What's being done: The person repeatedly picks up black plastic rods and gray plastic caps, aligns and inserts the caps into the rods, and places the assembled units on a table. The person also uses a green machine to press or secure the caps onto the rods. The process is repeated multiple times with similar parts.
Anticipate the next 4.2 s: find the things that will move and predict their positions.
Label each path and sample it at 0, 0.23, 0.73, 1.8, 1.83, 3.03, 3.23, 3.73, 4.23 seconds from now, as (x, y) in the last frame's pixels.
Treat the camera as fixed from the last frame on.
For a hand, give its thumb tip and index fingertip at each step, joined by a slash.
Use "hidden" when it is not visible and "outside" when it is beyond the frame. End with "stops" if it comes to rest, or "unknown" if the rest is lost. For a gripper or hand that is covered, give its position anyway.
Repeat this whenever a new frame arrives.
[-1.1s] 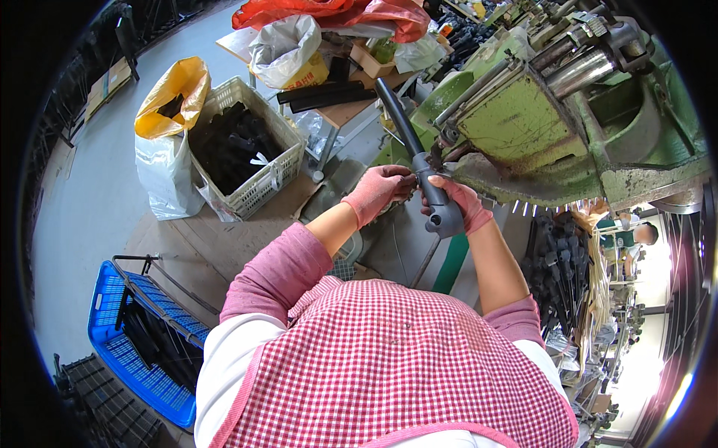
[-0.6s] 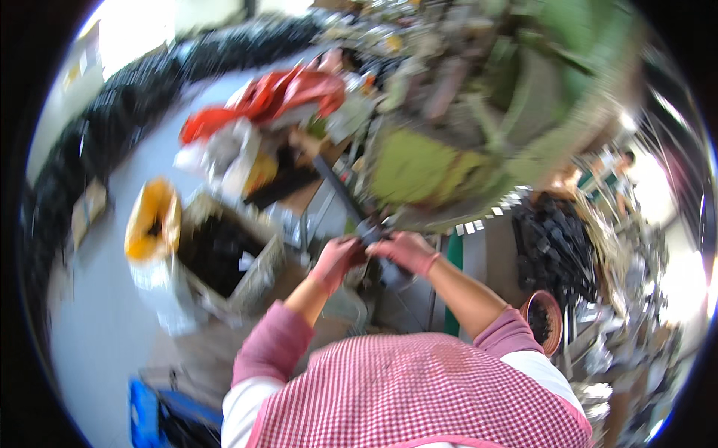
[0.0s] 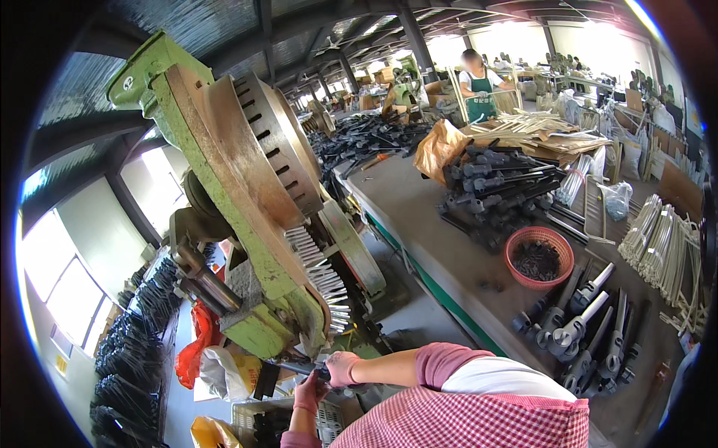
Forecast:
black rod with gray plastic cap: (307, 371) (312, 372) (304, 376) (312, 363) (312, 361) (363, 361) (419, 327) (512, 209) hidden
left hand: (312, 370)/(320, 372) (303, 367)/(312, 367) (292, 368)/(302, 365) (314, 352)/(318, 355) (314, 353)/(319, 356) (295, 391)/(308, 392) (320, 426)/(327, 432) (380, 404)/(386, 411) (398, 415)/(400, 421)
right hand: (331, 384)/(335, 370) (333, 384)/(338, 371) (320, 384)/(322, 367) (346, 380)/(348, 359) (346, 380)/(349, 359) (355, 369)/(365, 370) (418, 343)/(418, 347) (493, 218)/(499, 220) (434, 150)/(427, 134)

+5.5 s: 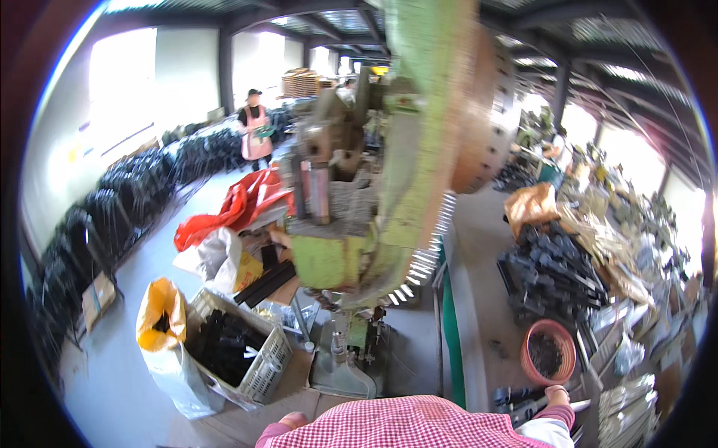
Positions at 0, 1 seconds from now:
left hand: (310, 425)/(306, 423) (530, 249)/(527, 219)

